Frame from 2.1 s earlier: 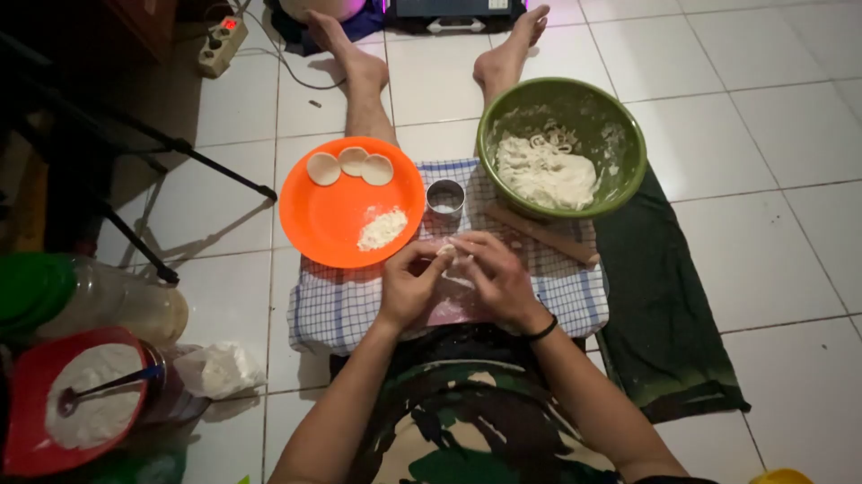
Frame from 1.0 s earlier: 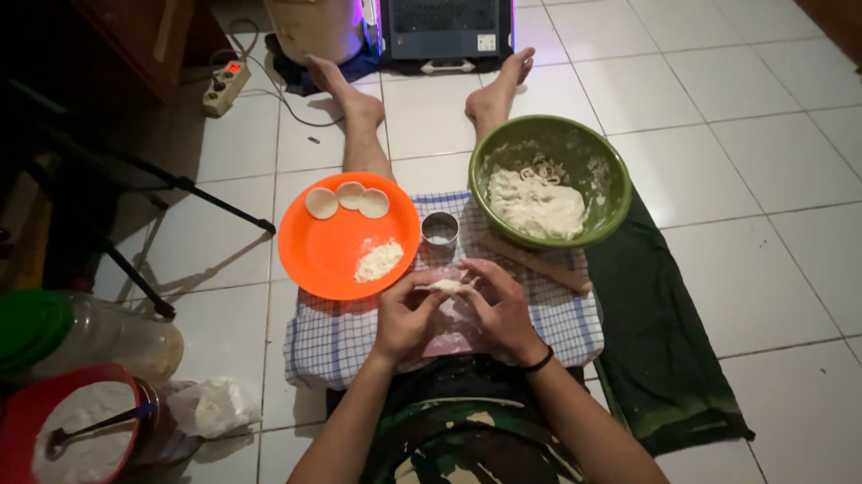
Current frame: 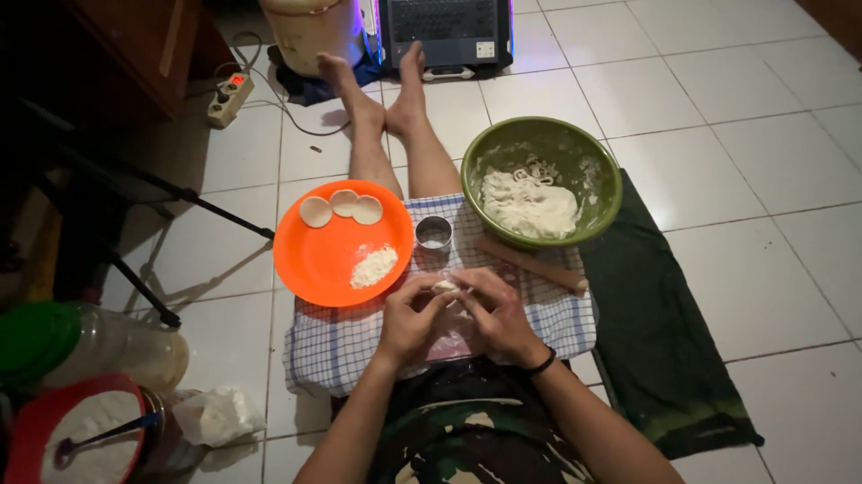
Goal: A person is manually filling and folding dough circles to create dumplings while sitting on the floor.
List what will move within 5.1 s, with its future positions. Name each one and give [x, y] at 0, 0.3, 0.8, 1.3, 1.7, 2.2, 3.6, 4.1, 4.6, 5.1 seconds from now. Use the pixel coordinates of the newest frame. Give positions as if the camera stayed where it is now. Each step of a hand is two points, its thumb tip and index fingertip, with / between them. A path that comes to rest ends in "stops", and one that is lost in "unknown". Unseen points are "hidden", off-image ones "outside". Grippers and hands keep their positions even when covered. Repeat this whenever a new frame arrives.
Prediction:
left hand: [458, 296]/[449, 284] [460, 299]/[451, 285] [458, 297]/[451, 286] [460, 298]/[453, 287] [456, 296]/[450, 286] [462, 300]/[454, 287] [459, 308]/[453, 288] [437, 289]/[434, 280] [458, 302]/[444, 282] [451, 295]/[443, 272]

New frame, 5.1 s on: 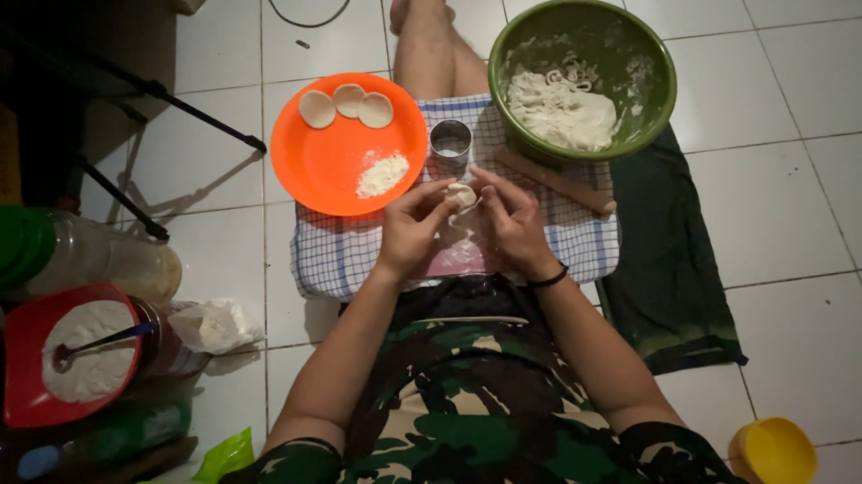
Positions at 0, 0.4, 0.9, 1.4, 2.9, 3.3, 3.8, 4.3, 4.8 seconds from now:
left hand: [463, 201]/[455, 176] [464, 205]/[454, 181] [479, 224]/[461, 193] [460, 202]/[448, 197] [467, 210]/[462, 186] [458, 204]/[453, 195] [463, 207]/[458, 181] [459, 203]/[457, 199] [458, 203]/[460, 202]
right hand: [483, 192]/[469, 171] [465, 205]/[465, 189] [465, 205]/[465, 194] [470, 205]/[471, 160] [467, 204]/[463, 190] [455, 214]/[457, 187] [462, 207]/[467, 196] [456, 217]/[453, 205] [466, 205]/[467, 192]

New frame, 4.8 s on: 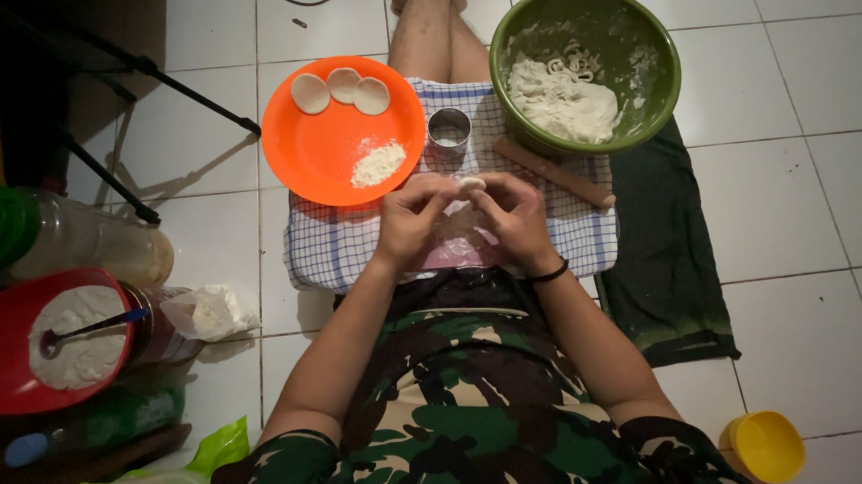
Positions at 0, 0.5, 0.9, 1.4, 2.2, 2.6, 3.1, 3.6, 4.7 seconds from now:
small white dough disc: [470, 186] [460, 196] [461, 190] [460, 196] [468, 193] [454, 195] [466, 191] [451, 194] [446, 197]
right hand: [467, 195]/[468, 182] [455, 203]/[453, 190] [456, 204]/[463, 190] [461, 202]/[459, 193] [461, 202]/[465, 192] [448, 217]/[459, 174] [470, 195]/[470, 187] [453, 214]/[455, 183] [458, 218]/[456, 206]

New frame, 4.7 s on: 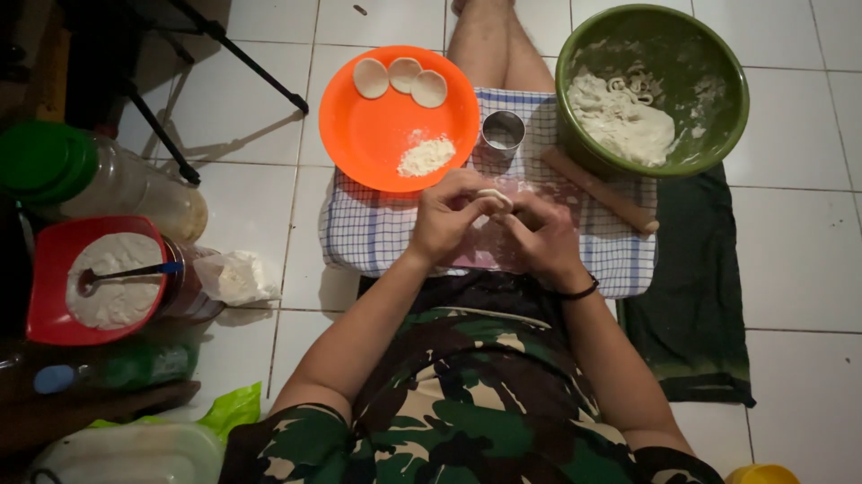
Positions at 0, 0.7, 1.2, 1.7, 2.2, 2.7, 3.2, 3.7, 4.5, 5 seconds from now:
small white dough disc: [493, 198] [507, 198] [513, 198] [510, 195] [506, 197] [463, 159] [411, 147] [414, 152] [450, 164] [456, 164]
left hand: [509, 205]/[503, 192] [500, 202]/[500, 195] [503, 205]/[503, 196] [510, 207]/[505, 186] [518, 214]/[507, 172] [466, 164]/[459, 151] [416, 148]/[411, 139] [417, 158]/[411, 151] [450, 157]/[446, 138] [454, 173]/[456, 161]
right hand: [501, 220]/[500, 208] [502, 206]/[506, 200] [505, 206]/[513, 198] [512, 203]/[513, 185] [509, 203]/[512, 195] [521, 199]/[512, 177] [514, 197]/[502, 185] [514, 197]/[501, 187] [468, 181]/[468, 165] [470, 163]/[465, 161]

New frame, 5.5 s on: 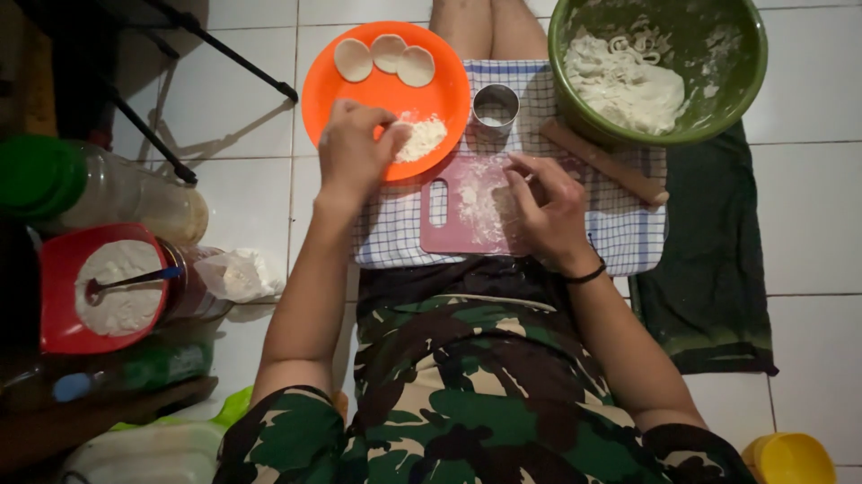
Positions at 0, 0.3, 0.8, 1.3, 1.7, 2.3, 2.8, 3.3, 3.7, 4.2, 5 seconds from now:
small white dough disc: [401, 130] [407, 138] [412, 128] [434, 138] [402, 151] [400, 151] [449, 137] [507, 172] [505, 179] [510, 184] [507, 187]
left hand: [403, 134]/[392, 129] [407, 143]/[400, 137] [405, 114]/[406, 110] [423, 134]/[431, 137] [365, 101]/[368, 104] [358, 110]/[357, 109] [453, 154]/[443, 130] [502, 174]/[501, 160] [511, 189]/[508, 173] [507, 191]/[501, 181] [509, 187]/[506, 181]
right hand: [505, 174]/[507, 157] [504, 173]/[505, 154] [485, 182]/[489, 156] [453, 143]/[446, 148] [405, 143]/[407, 139] [404, 144]/[400, 144] [453, 131]/[453, 126] [505, 183]/[512, 168] [502, 188]/[506, 183] [505, 189]/[508, 183] [500, 204]/[506, 182]

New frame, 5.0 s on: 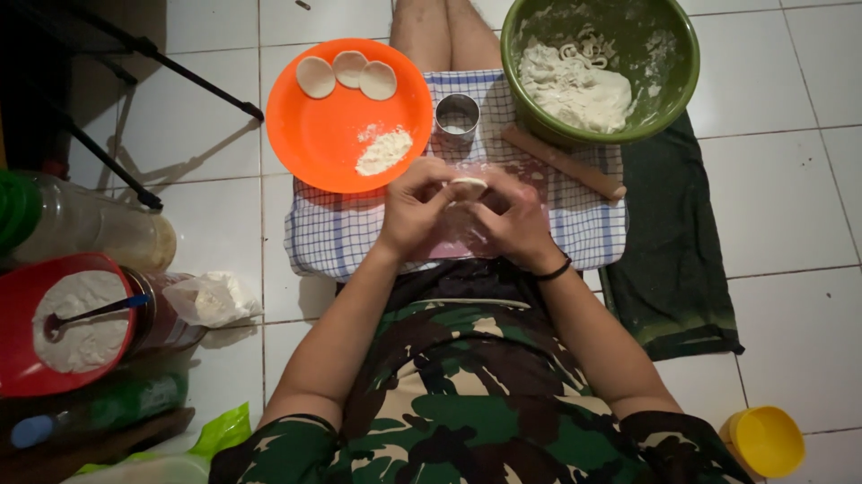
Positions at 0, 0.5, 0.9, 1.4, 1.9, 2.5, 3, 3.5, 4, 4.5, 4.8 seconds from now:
right hand: [462, 204]/[466, 182] [480, 181]/[475, 182] [470, 189]/[472, 165] [479, 179]/[477, 171] [470, 190]/[477, 183] [470, 192]/[474, 166] [474, 183]/[478, 179] [461, 201]/[464, 183] [474, 182]/[476, 175] [470, 189]/[473, 179] [486, 178]/[484, 169]

